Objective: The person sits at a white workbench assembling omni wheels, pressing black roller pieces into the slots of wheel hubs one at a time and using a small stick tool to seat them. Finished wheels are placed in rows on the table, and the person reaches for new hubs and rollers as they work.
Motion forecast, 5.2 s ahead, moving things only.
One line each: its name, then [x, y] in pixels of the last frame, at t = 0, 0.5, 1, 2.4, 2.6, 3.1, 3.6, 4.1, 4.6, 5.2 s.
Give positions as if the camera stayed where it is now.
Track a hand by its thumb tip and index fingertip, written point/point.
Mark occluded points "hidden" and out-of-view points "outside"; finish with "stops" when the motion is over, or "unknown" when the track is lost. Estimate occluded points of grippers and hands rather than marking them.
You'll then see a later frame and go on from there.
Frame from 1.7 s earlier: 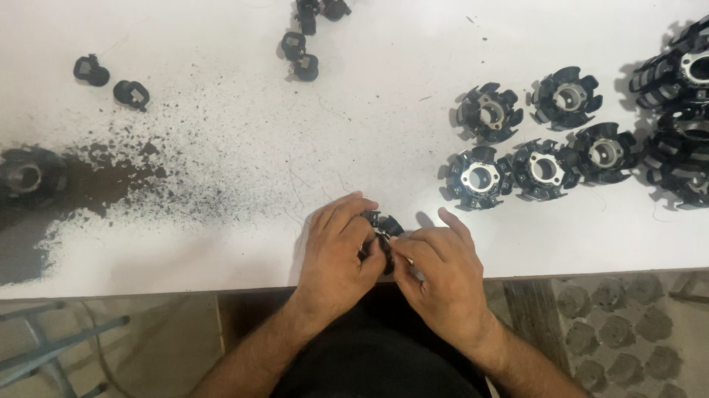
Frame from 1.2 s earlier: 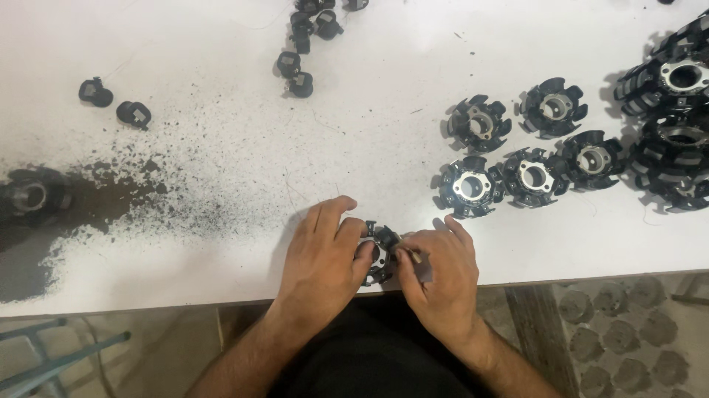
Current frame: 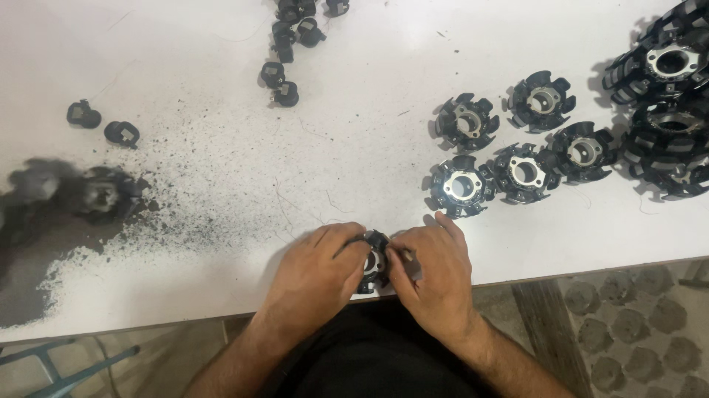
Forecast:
small blade tool with taped handle: [403, 254] [396, 275] [392, 274] [456, 192] [442, 243] [382, 269] [378, 268] [382, 267] [381, 267] [383, 256]
black wheel hub with metal centre: [369, 262] [371, 264] [368, 264] [433, 197] stops
black wheel hub with metal centre: [103, 195] [103, 195] [103, 195] [345, 260] stops
left hand: [360, 262]/[362, 245] [358, 259]/[358, 241] [354, 262]/[353, 247] [363, 291]/[354, 203] [362, 280]/[358, 247] [347, 257]/[341, 245] [353, 255]/[346, 249] [349, 254]/[345, 248] [341, 251]/[333, 242] [340, 250]/[331, 240]
right hand: [393, 253]/[397, 245] [382, 271]/[386, 259] [381, 271]/[386, 261] [449, 194]/[456, 185] [428, 238]/[440, 228] [371, 266]/[371, 254] [368, 264]/[371, 254] [372, 265]/[373, 258] [371, 263]/[371, 255] [372, 254]/[376, 244]

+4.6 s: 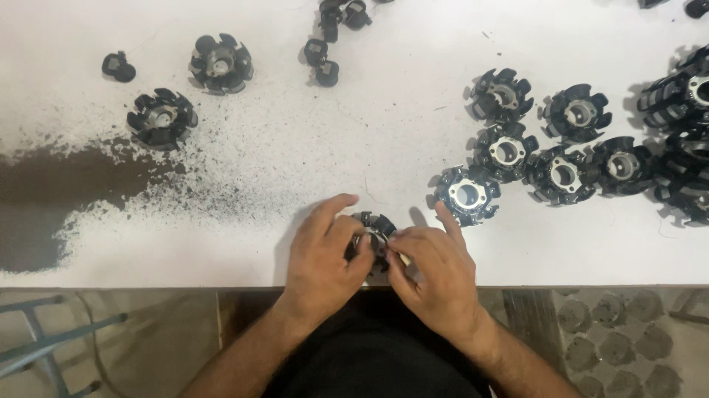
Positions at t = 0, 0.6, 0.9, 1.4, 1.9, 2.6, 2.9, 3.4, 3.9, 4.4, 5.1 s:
small blade tool with taped handle: [402, 259] [404, 248] [402, 247] [399, 262] [391, 257] [393, 259] [389, 248] [465, 193] [482, 186] [418, 274] [409, 273]
black wheel hub with metal centre: [371, 242] [370, 242] [369, 243] [375, 250] [373, 249] [372, 249] [375, 251] [441, 195] [467, 169] stops
black wheel hub with metal centre: [220, 64] [220, 64] [220, 64] [220, 64] [220, 64] [220, 64] [220, 64] [219, 59] [377, 253] stops
left hand: [363, 238]/[357, 228] [362, 237]/[354, 226] [357, 237]/[354, 221] [361, 241]/[360, 228] [359, 240]/[354, 233] [355, 248]/[354, 237] [361, 260]/[360, 249] [271, 52]/[218, 43] [388, 295]/[423, 206] [380, 256]/[372, 242] [380, 264]/[377, 251]
right hand: [391, 254]/[394, 244] [393, 245]/[399, 235] [392, 246]/[396, 237] [387, 259]/[391, 250] [381, 254]/[384, 245] [383, 254]/[387, 246] [389, 251]/[393, 244] [454, 192]/[463, 183] [479, 194]/[491, 183] [407, 270]/[418, 256] [396, 266]/[403, 256]

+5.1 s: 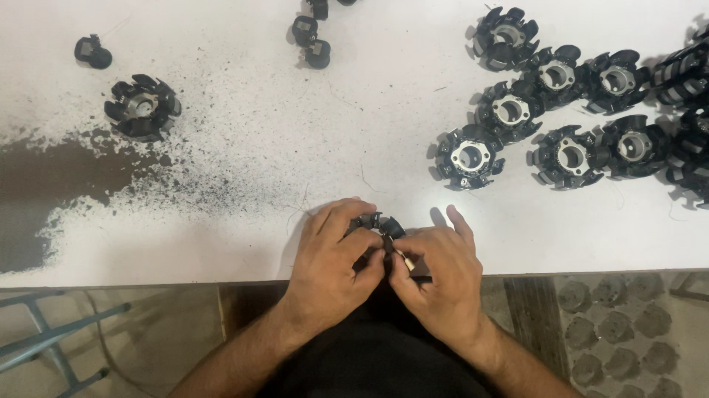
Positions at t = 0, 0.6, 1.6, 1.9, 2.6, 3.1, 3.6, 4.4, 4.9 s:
small blade tool with taped handle: [408, 263] [407, 263] [412, 247] [412, 261] [401, 263] [465, 232] [501, 198] [337, 326] [452, 245]
black wheel hub with metal centre: [377, 243] [376, 242] [374, 245] [381, 250] [378, 251] [440, 229] [475, 200] [506, 182] [506, 182]
black wheel hub with metal centre: [142, 106] [142, 106] [142, 106] [142, 106] [142, 106] [142, 106] [234, 147] [241, 207] [375, 242]
left hand: [378, 255]/[375, 242] [372, 241]/[368, 238] [363, 242]/[363, 227] [373, 241]/[370, 225] [363, 244]/[360, 233] [232, 143]/[174, 110] [257, 184]/[214, 80] [269, 250]/[208, 150] [392, 280]/[370, 225]
right hand: [395, 256]/[401, 246] [395, 258]/[400, 246] [403, 244]/[408, 235] [398, 254]/[406, 247] [388, 258]/[394, 249] [448, 223]/[458, 214] [487, 192]/[500, 183] [336, 337]/[329, 330] [447, 250]/[458, 237]

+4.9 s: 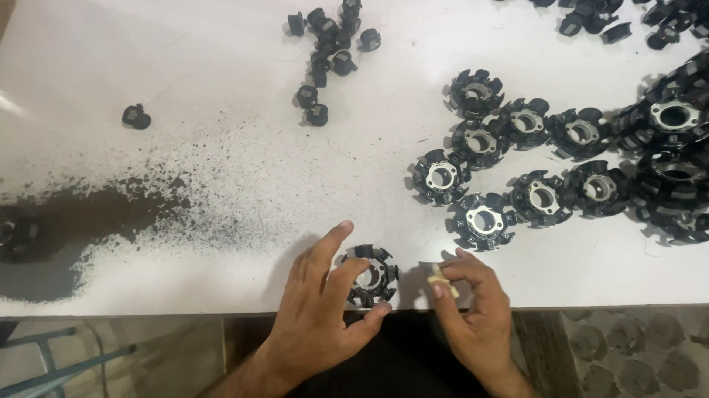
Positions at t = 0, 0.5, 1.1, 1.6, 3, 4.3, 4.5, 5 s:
small blade tool with taped handle: [441, 280] [406, 277] [405, 290] [400, 295] [414, 292] [400, 301] [395, 296] [434, 277]
black wheel hub with metal centre: [368, 276] [367, 278] [375, 278] [375, 278] [376, 279] [377, 288] [376, 287] [420, 249]
left hand: [383, 312]/[361, 259] [356, 318]/[348, 231] [372, 284]/[370, 259] [370, 285]/[369, 271] [374, 274]/[366, 249] [358, 286]/[359, 272] [359, 288]/[358, 274] [296, 238]/[289, 220]
right hand: [437, 285]/[446, 272] [397, 279]/[402, 266] [395, 292]/[405, 277] [390, 294]/[396, 282] [399, 287]/[408, 278] [388, 298]/[392, 286] [386, 298]/[389, 285] [421, 277]/[427, 271]

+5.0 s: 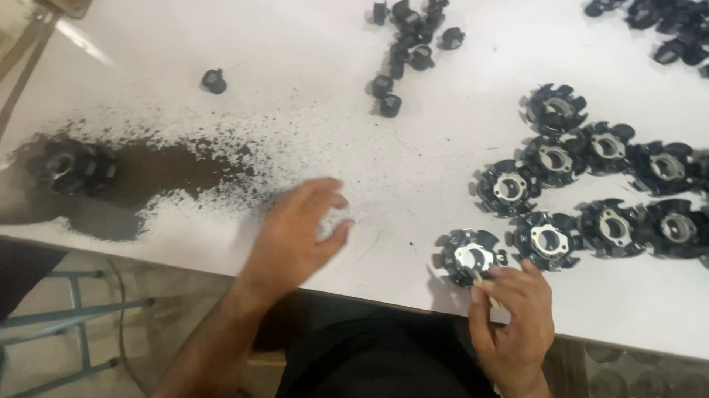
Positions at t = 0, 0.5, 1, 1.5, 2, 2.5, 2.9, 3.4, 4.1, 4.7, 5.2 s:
small blade tool with taped handle: [485, 289] [469, 267] [456, 254] [511, 273] [474, 306] [449, 315] [451, 311] [452, 310] [462, 309] [456, 299] [443, 314]
black wheel hub with metal centre: [472, 258] [486, 236] [492, 219] [515, 182] stops
black wheel hub with metal centre: [84, 168] [108, 168] [320, 209] [363, 246] [437, 284] [426, 285] [429, 284] [428, 281] [429, 290] stops
black wheel hub with metal centre: [51, 161] [68, 167] [264, 201] [310, 222] stops
left hand: [352, 225]/[348, 206] [142, 163]/[95, 136] [333, 224]/[305, 157] [372, 283]/[374, 192] [434, 314]/[446, 284] [417, 291]/[416, 277] [422, 298]/[425, 286] [419, 287]/[419, 279] [421, 281]/[424, 262] [411, 275]/[413, 263] [414, 280]/[414, 268]
right hand: [470, 286]/[480, 281] [464, 271]/[470, 260] [450, 257]/[453, 246] [504, 278]/[520, 268] [466, 310]/[479, 296] [436, 309]/[448, 301] [438, 306]/[449, 297] [441, 306]/[452, 300] [452, 304]/[461, 295] [444, 296]/[454, 288] [431, 308]/[442, 300]

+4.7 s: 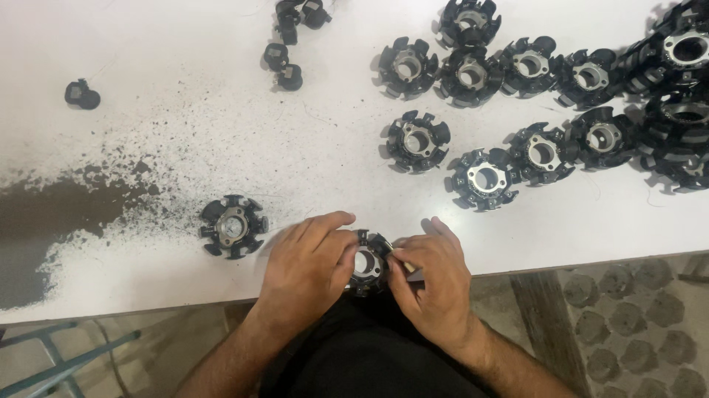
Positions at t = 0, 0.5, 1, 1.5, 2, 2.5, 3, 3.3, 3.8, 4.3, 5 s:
small blade tool with taped handle: [403, 262] [394, 280] [390, 279] [413, 240] [416, 245] [390, 274] [382, 271] [376, 270] [379, 272] [368, 259] [383, 259]
black wheel hub with metal centre: [364, 263] [368, 267] [368, 266] [388, 234] [423, 198] stops
black wheel hub with metal centre: [233, 226] [233, 226] [233, 226] [233, 226] [312, 252] [346, 260] [350, 258] [348, 257] [351, 255] [351, 253] [348, 260]
left hand: [354, 250]/[352, 238] [358, 255]/[355, 242] [350, 264]/[346, 255] [331, 251]/[315, 229] [322, 287]/[317, 206] [353, 271]/[344, 255] [354, 271]/[342, 258] [347, 268]/[341, 257] [352, 260]/[344, 255] [345, 257]/[341, 254] [342, 248]/[339, 233]
right hand: [392, 261]/[398, 253] [383, 276]/[388, 267] [379, 277]/[384, 270] [400, 234]/[405, 225] [410, 250]/[420, 241] [381, 274]/[388, 265] [375, 268]/[378, 262] [371, 270]/[374, 262] [369, 270]/[372, 260] [367, 265]/[371, 261] [376, 260]/[380, 251]

